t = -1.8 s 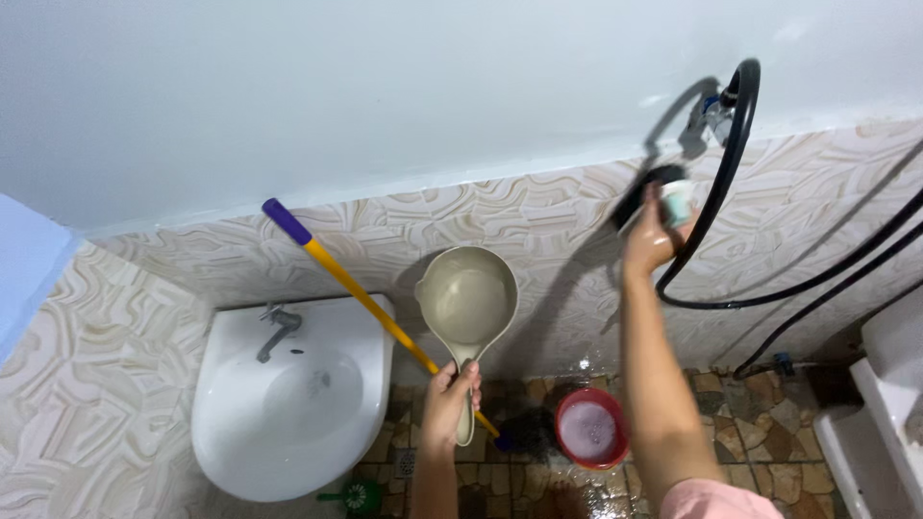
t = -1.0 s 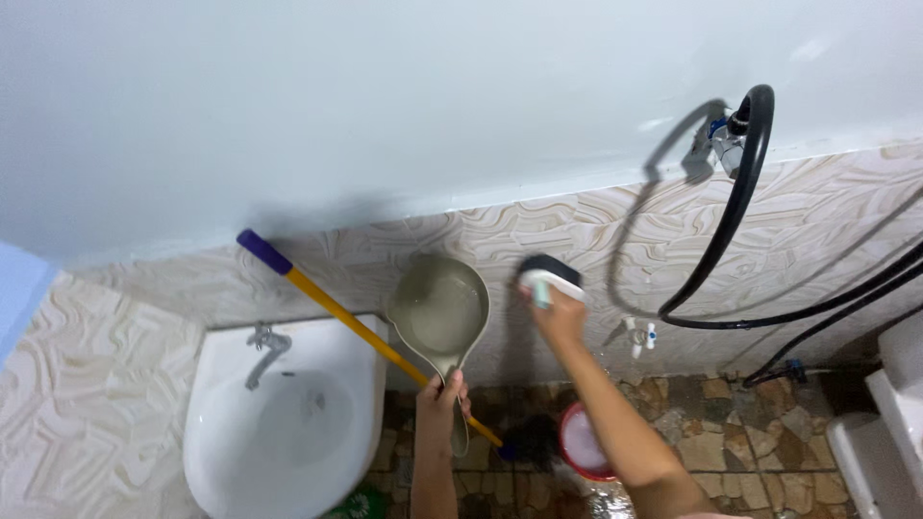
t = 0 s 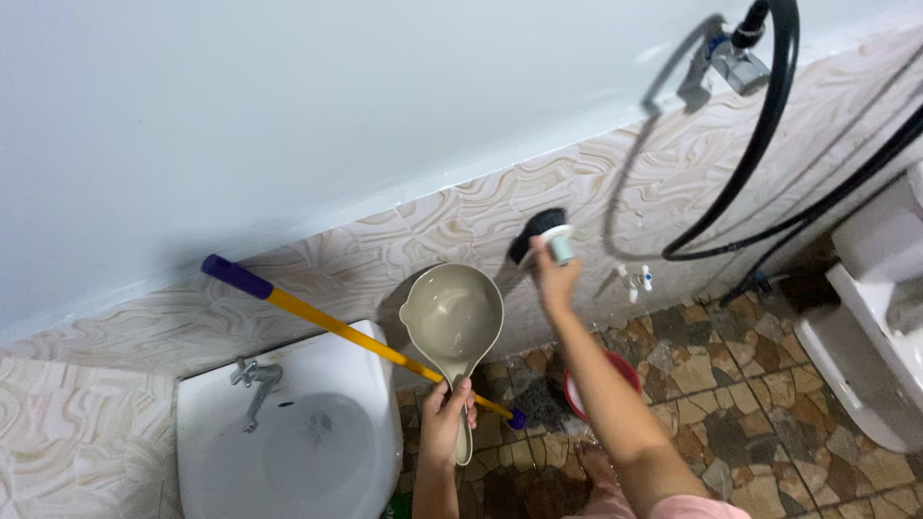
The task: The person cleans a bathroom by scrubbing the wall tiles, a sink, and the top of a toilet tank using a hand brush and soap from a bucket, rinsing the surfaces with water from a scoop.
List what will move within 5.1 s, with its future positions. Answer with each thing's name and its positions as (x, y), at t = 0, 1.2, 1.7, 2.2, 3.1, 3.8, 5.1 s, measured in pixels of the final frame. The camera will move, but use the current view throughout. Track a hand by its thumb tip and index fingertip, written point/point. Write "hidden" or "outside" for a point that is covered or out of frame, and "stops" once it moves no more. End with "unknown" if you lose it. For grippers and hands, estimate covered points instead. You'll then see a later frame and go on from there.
beige plastic water scoop: (454, 320) (465, 335) (460, 344) (437, 350) (448, 354) (463, 355) outside
white hand scrub brush with dark bristles: (547, 239) (525, 327) (524, 319) (501, 280) (529, 296) (564, 292) outside
left hand: (466, 383)/(471, 388) (483, 397)/(484, 395) (482, 396)/(484, 392) (462, 403)/(469, 402) (465, 414)/(473, 420) (474, 420)/(479, 431) (878, 456)/(867, 452)
right hand: (548, 246)/(553, 249) (520, 301)/(521, 312) (519, 304)/(517, 311) (492, 293)/(497, 293) (516, 319)/(522, 308) (582, 278)/(574, 287) outside

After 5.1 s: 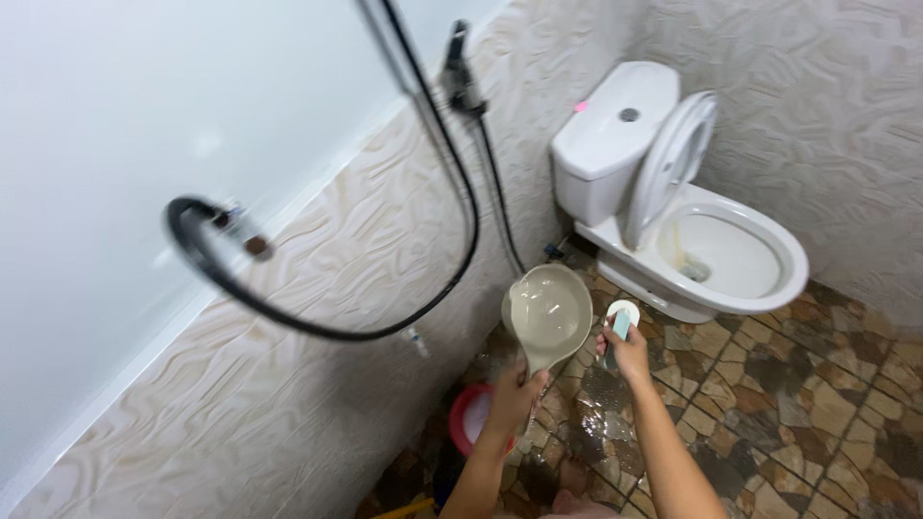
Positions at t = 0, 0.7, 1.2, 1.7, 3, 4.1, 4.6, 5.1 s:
beige plastic water scoop: (549, 314) (616, 178) (586, 117) (581, 111) (597, 87) stops
white hand scrub brush with dark bristles: (619, 326) (648, 217) (625, 109) (608, 59) (643, 16) outside outside outside
left hand: (545, 372)/(546, 370) (619, 228)/(616, 228) (592, 147)/(592, 159) (597, 128)/(595, 142) (630, 100)/(630, 108) stops
right hand: (604, 325)/(604, 318) (636, 207)/(631, 206) (616, 112)/(630, 107) (596, 70)/(608, 61) (639, 34)/(636, 22) (659, 13)/(657, 4) (641, 14)/(637, 7) (642, 23)/(637, 18)

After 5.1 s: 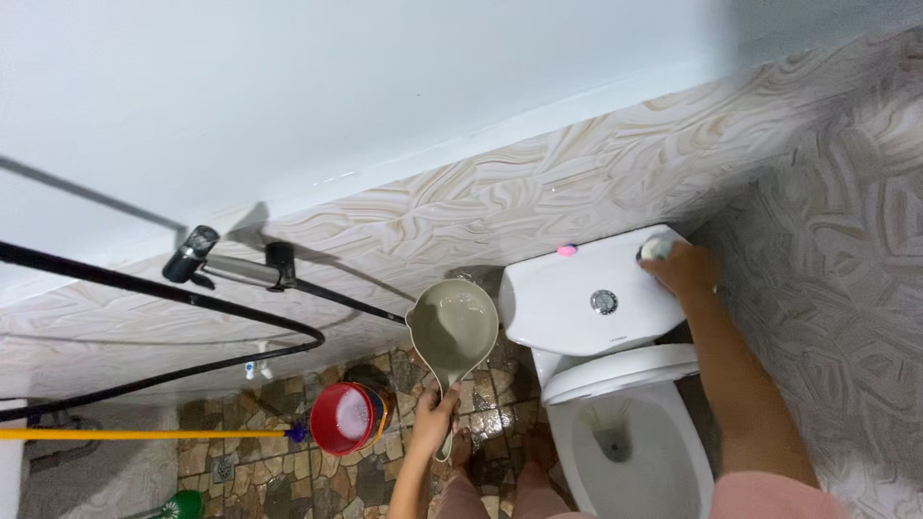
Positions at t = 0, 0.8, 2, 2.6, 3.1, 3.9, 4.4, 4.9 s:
beige plastic water scoop: (453, 330) (432, 344) (429, 347) (425, 345) (416, 362) (398, 371) (375, 384) (356, 392)
white hand scrub brush with dark bristles: (660, 251) (543, 278) (526, 312) (540, 305) (530, 302) (480, 329) (496, 335) (455, 340)
left hand: (454, 388)/(456, 389) (439, 399)/(441, 401) (436, 399)/(439, 403) (432, 401)/(434, 407) (423, 417)/(426, 414) (408, 432)/(409, 427) (388, 442)/(390, 443) (361, 459)/(362, 450)
right hand: (604, 288)/(614, 271) (530, 296)/(547, 283) (530, 331)/(538, 309) (526, 327)/(540, 306) (516, 328)/(533, 309) (475, 342)/(486, 323) (490, 352)/(504, 331) (440, 351)/(456, 338)

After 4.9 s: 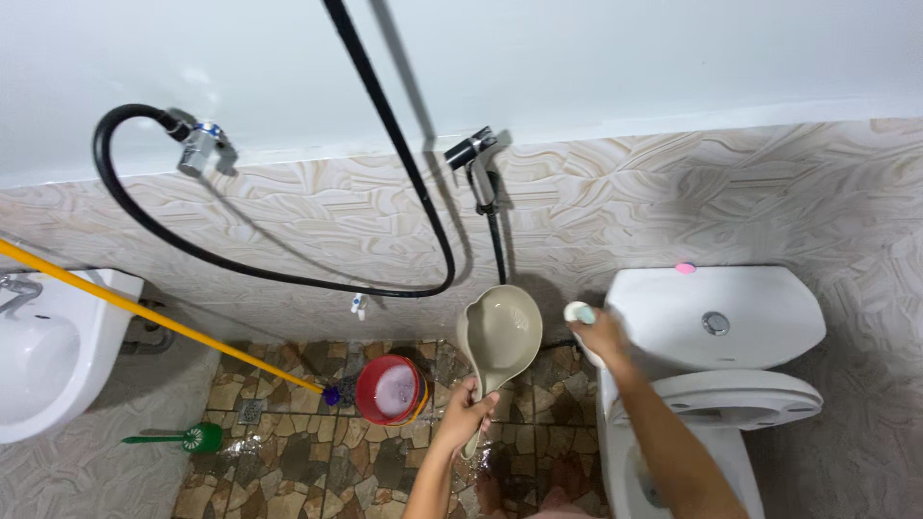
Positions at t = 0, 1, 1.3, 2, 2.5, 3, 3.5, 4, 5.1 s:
beige plastic water scoop: (500, 334) (489, 328) (502, 323) (511, 324) (509, 319) (506, 318) (495, 318) (483, 319) (457, 330)
white hand scrub brush with dark bristles: (583, 317) (593, 273) (588, 285) (586, 277) (574, 285) (583, 281) (591, 285) (578, 287) (534, 281)
left hand: (497, 395)/(493, 390) (487, 383)/(489, 382) (506, 375)/(505, 370) (515, 373)/(514, 376) (513, 370)/(513, 371) (510, 371)/(509, 373) (500, 370)/(501, 376) (493, 373)/(493, 379) (468, 379)/(469, 384)
right hand: (568, 324)/(581, 317) (580, 276)/(581, 276) (565, 274)/(564, 276) (570, 288)/(568, 284) (562, 288)/(561, 286) (567, 285)/(566, 284) (569, 290)/(568, 288) (568, 282)/(567, 280) (519, 297)/(520, 297)

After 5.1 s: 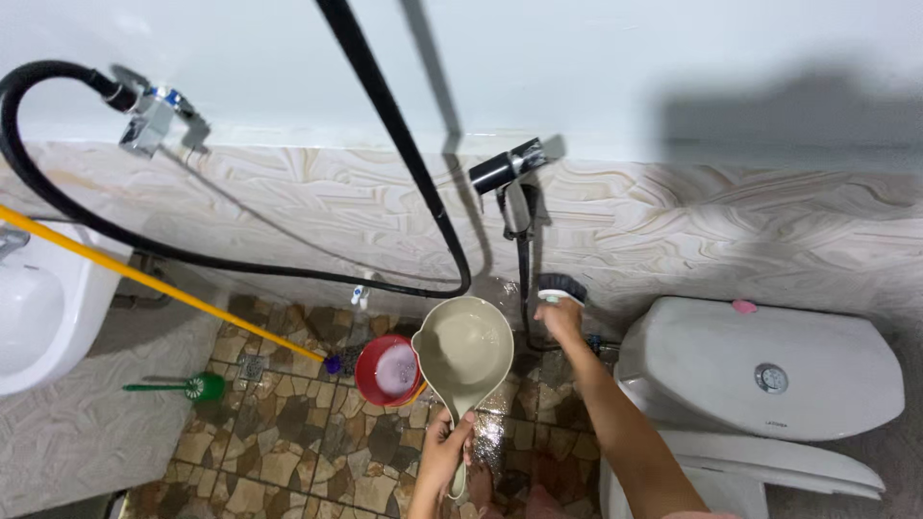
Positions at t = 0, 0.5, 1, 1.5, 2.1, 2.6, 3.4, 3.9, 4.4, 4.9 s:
beige plastic water scoop: (464, 352) (440, 362) (372, 381) (284, 421) (166, 485) (98, 456) outside outside outside outside
white hand scrub brush with dark bristles: (560, 293) (545, 278) (520, 312) (360, 436) (255, 395) (226, 308) (8, 328) outside outside outside
left hand: (470, 413)/(472, 417) (450, 430)/(453, 433) (391, 443)/(394, 433) (299, 493)/(291, 482) outside (139, 490)/(156, 492) outside outside outside outside
right hand: (540, 309)/(541, 309) (522, 299)/(526, 302) (497, 320)/(500, 305) (345, 398)/(339, 396) (244, 411)/(249, 401) (210, 320)/(224, 313) outside/(15, 321) outside outside outside

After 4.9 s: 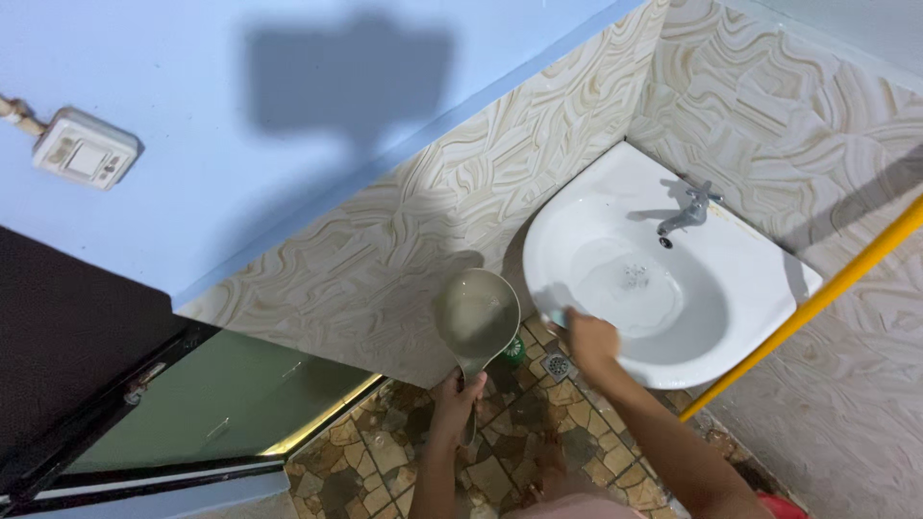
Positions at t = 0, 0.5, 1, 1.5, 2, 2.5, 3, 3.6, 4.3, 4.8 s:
beige plastic water scoop: (477, 319) (464, 320) (504, 304) (541, 305) (566, 311) (611, 303) (617, 284) (608, 278) (634, 241) (638, 236)
white hand scrub brush with dark bristles: (560, 320) (562, 331) (581, 348) (742, 411) (777, 395) (793, 336) (775, 319) (749, 267) (744, 346) (586, 299)
left hand: (484, 373)/(481, 381) (468, 372)/(468, 370) (487, 362)/(484, 366) (515, 357)/(512, 361) (543, 362)/(537, 367) (585, 356)/(579, 360) (594, 335)/(585, 340) (587, 331)/(582, 334) (607, 300)/(598, 308) (601, 291)/(596, 297)
right hand: (548, 325)/(570, 323) (548, 329)/(570, 330) (569, 338)/(585, 351) (736, 406)/(737, 421) (775, 395)/(788, 408) (778, 330)/(809, 344) (759, 310)/(795, 314) (757, 266)/(780, 272) (745, 326)/(762, 346) (580, 293)/(593, 290)

